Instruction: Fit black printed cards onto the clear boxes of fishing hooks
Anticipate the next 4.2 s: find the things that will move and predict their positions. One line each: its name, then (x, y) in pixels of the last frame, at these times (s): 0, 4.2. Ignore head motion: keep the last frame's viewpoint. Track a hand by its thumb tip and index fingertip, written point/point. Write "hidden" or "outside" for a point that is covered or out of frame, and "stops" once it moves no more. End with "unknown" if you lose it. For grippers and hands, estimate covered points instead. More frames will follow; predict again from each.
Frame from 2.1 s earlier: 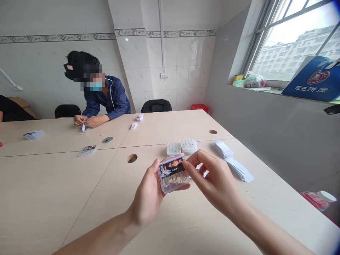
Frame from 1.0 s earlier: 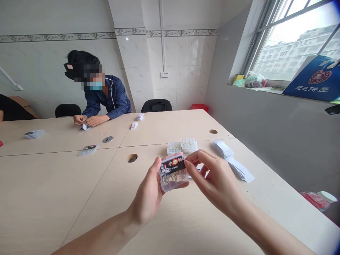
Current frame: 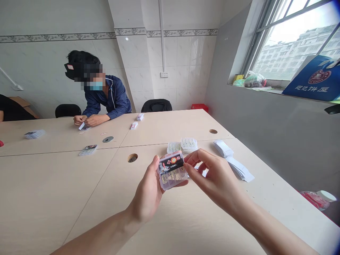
clear plastic box of fishing hooks: (173, 171) (180, 151)
left hand: (160, 155)/(178, 151) (181, 164)/(176, 127)
right hand: (188, 165)/(189, 171) (213, 181)/(211, 182)

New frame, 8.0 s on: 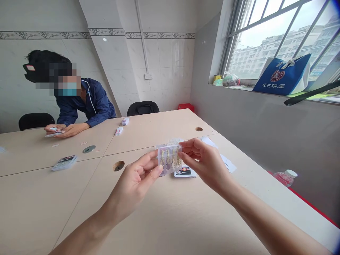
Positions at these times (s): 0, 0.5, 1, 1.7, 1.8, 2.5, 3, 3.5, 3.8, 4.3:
clear plastic box of fishing hooks: (170, 159) (170, 159) (171, 159) (170, 158) (171, 158) (172, 161) (169, 158) (169, 158) (168, 157) (155, 158)
left hand: (164, 165)/(163, 149) (164, 166)/(164, 150) (165, 167)/(164, 151) (163, 166)/(163, 149) (163, 166)/(163, 150) (165, 171)/(167, 154) (161, 163)/(165, 148) (162, 162)/(165, 146) (161, 161)/(164, 145) (155, 154)/(160, 145)
right hand: (180, 154)/(180, 150) (182, 153)/(179, 150) (181, 154)/(179, 149) (186, 156)/(183, 156) (186, 155)/(184, 157) (187, 156)/(182, 161) (190, 150)/(190, 154) (181, 151)/(181, 155) (183, 151)/(179, 155) (183, 156)/(179, 161)

